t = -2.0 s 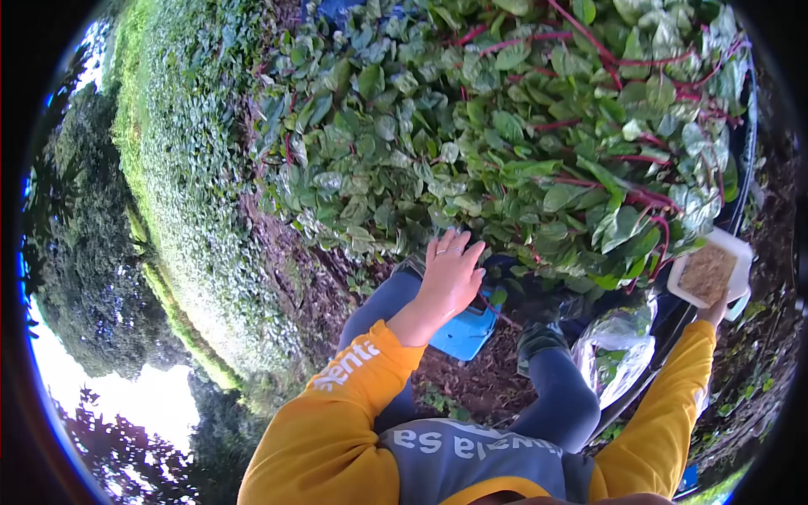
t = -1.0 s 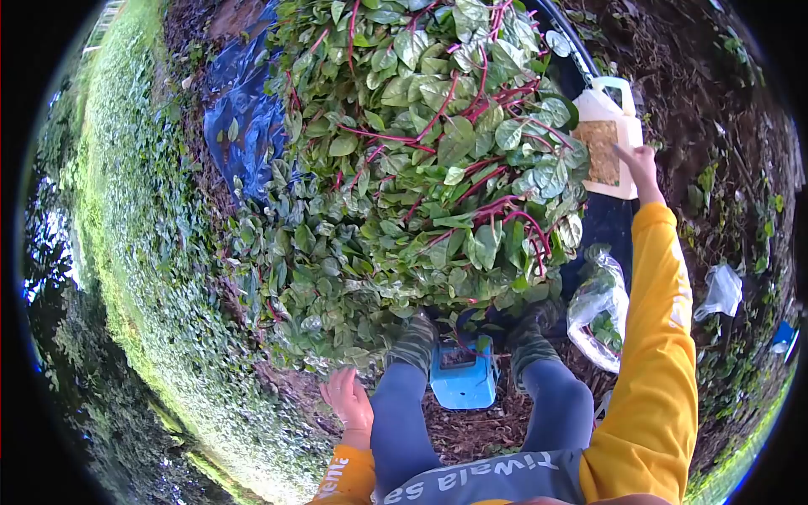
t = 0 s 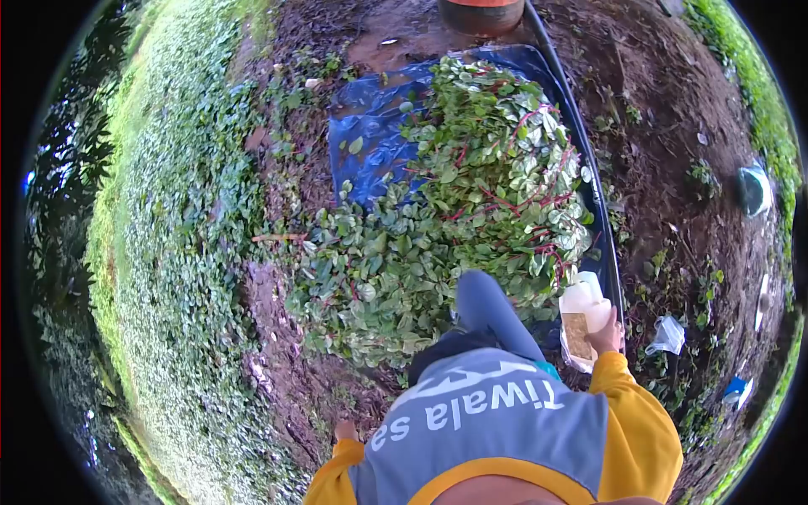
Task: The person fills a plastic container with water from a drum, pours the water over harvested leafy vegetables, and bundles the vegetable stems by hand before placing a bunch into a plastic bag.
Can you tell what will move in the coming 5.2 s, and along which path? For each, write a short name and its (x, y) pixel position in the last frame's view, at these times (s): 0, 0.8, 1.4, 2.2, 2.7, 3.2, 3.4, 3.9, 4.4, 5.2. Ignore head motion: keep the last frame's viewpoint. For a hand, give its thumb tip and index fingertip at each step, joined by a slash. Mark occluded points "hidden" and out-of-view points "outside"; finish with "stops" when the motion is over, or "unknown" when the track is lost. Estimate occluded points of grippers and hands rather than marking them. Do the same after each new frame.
white cut-open plastic jug: (585, 322) (346, 30) outside outside outside outside outside outside outside (440, 87)
left hand: (357, 420)/(353, 424) (315, 52)/(307, 43) outside outside outside outside outside outside outside (485, 137)/(479, 147)
right hand: (587, 338)/(618, 305) (368, 44)/(376, 13) outside outside outside outside outside outside outside (459, 78)/(468, 94)

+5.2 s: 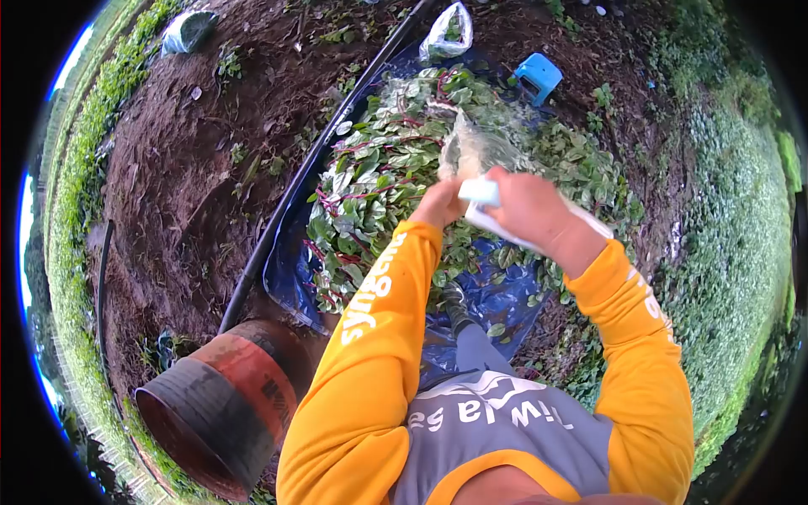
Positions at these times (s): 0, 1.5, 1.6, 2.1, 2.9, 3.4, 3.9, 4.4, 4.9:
white cut-open plastic jug: (518, 212) (345, 195) (220, 284) (176, 471) (230, 410) (240, 420) (215, 450) (155, 496) (363, 383)
left hand: (463, 176)/(476, 174) (327, 284)/(327, 274) (254, 356)/(242, 347) (223, 464)/(224, 463) (223, 466)/(222, 466) (223, 466)/(220, 466) (226, 466)/(228, 463) outside/(155, 491) (311, 374)/(322, 359)
right hand: (485, 209)/(493, 184) (304, 261)/(301, 251) (221, 317)/(214, 307) (178, 469)/(170, 468) (238, 415)/(234, 411) (250, 425)/(243, 416) (219, 463)/(217, 452) outside/(167, 497) (382, 444)/(372, 407)

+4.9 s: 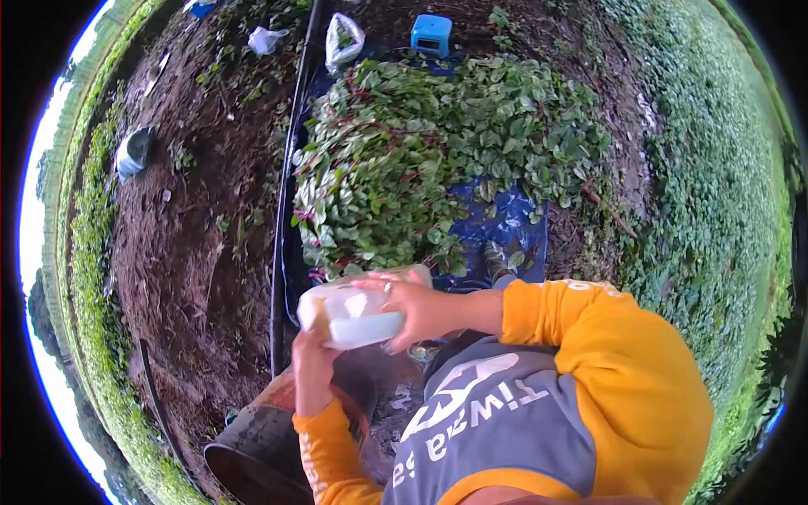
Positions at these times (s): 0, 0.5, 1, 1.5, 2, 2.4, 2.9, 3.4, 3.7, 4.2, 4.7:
white cut-open plastic jug: (360, 307) (542, 130) (554, 69) outside outside (317, 15) (329, 66) (324, 74) (325, 70) (332, 51) (347, 46)
small bunch of red-stemmed leafy greens: hidden hidden hidden hidden hidden hidden hidden (403, 50) (405, 53) (368, 78) (352, 100)
left hand: (316, 324)/(325, 310) (519, 118)/(496, 114) (381, 302)/(380, 308) (303, 157)/(305, 171) (359, 49)/(359, 69) (494, 45)/(497, 59) (422, 37)/(422, 39) (410, 49)/(408, 58) (412, 53)/(414, 56) (379, 72)/(373, 80) (355, 97)/(355, 102)
right hand: (392, 354)/(371, 322) (560, 150)/(558, 132) (564, 66)/(562, 68) outside outside (323, 9)/(320, 14) (315, 64)/(313, 71) (324, 68)/(322, 62) (324, 72)/(323, 74) (325, 50)/(318, 52) (343, 51)/(333, 51)

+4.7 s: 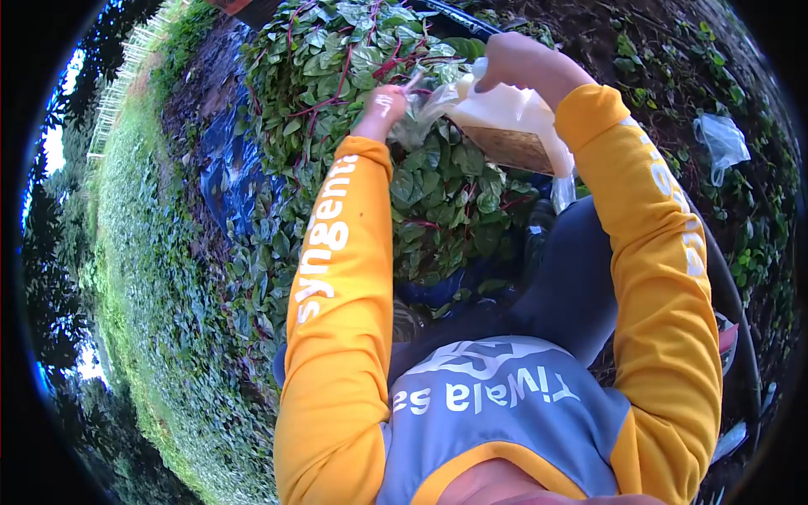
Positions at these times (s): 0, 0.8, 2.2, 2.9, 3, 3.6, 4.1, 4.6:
white cut-open plastic jug: (509, 124) (543, 91) (531, 108) (535, 99) (531, 102) (532, 110) (512, 130) (512, 130)
small bunch of red-stemmed leafy greens: (407, 88) (360, 117) (340, 196) (378, 175) (377, 178) (364, 193) (406, 202) (455, 251)
left hand: (407, 94)/(407, 94) (362, 122)/(364, 113) (338, 210)/(340, 195) (365, 195)/(370, 177) (363, 195)/(368, 177) (354, 211)/(359, 195) (411, 209)/(416, 194) (421, 230)/(424, 224)
right hand: (480, 90)/(503, 77) (545, 67)/(560, 77) (503, 102)/(513, 84) (513, 87)/(523, 87) (508, 82)/(511, 82) (512, 97)/(508, 98) (427, 199)/(414, 193) (472, 253)/(467, 251)

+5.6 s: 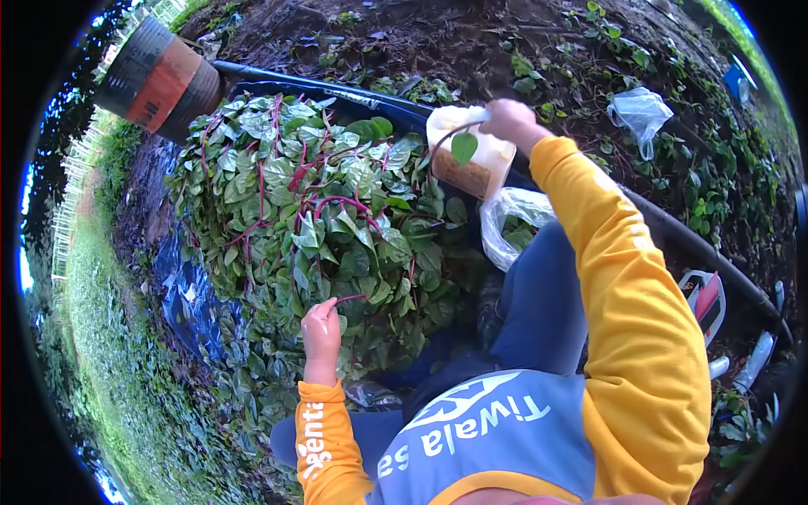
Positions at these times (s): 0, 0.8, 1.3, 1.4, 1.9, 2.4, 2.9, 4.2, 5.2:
white cut-open plastic jug: (471, 151) (532, 108) (520, 112) (528, 106) stops
small bunch of red-stemmed leafy greens: (457, 136) (522, 101) (488, 146) (446, 197) (356, 349) (376, 344) (363, 276) (357, 318) (357, 314)
left hand: (330, 309)/(333, 298) (343, 308)/(345, 302) (299, 317)/(299, 311) (287, 322)/(287, 315) (336, 340)/(342, 328) (277, 263)/(270, 249) (317, 228)/(314, 220) (281, 228)/(277, 218) (321, 256)/(319, 254)
right hand: (484, 128)/(491, 119) (547, 96)/(549, 80) (514, 126)/(506, 116) (479, 171)/(466, 162) (359, 338)/(354, 332) (376, 335)/(367, 332) (377, 250)/(368, 245) (363, 296)/(353, 295) (361, 291)/(351, 286)

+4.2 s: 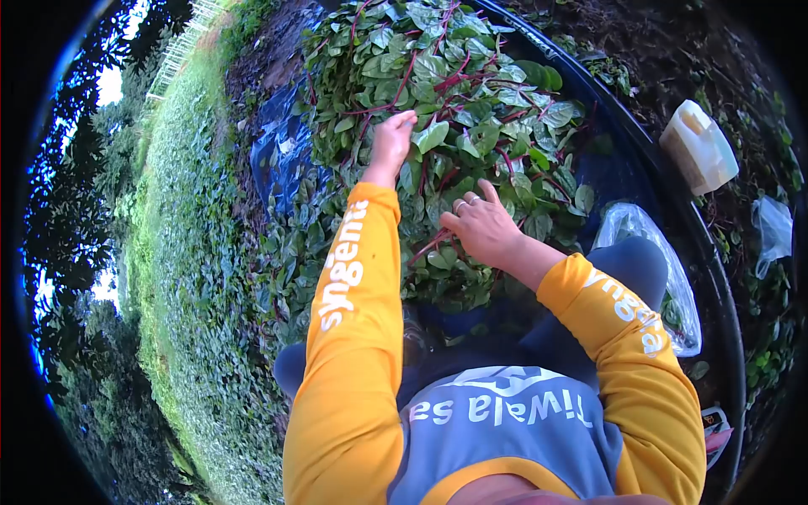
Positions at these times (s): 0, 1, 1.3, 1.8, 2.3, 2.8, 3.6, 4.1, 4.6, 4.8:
small bunch of red-stemmed leafy greens: (444, 246) (449, 243) (462, 238) (458, 263) (466, 264) (467, 245) (457, 235) (447, 249) (453, 256) (451, 261)
curved red leafy stem: hidden (440, 127) (430, 133) (430, 133) (435, 129) (401, 119) (404, 194) (398, 214) (402, 234) (428, 236)
left hand: (412, 121)/(411, 110) (443, 168)/(441, 164) (452, 215)/(462, 205) (431, 233)/(443, 228) (436, 145)/(420, 152) (382, 155)/(376, 150) (367, 231)/(378, 225) (394, 212)/(397, 227) (355, 243)/(315, 219) (430, 227)/(411, 238)
right hand: (463, 229)/(454, 222) (467, 223)/(459, 213) (469, 219)/(462, 205) (463, 244)/(457, 235) (468, 242)/(462, 232) (479, 224)/(470, 212) (476, 207)/(464, 198) (460, 229)/(452, 220) (468, 236)/(457, 226) (464, 247)/(457, 238)

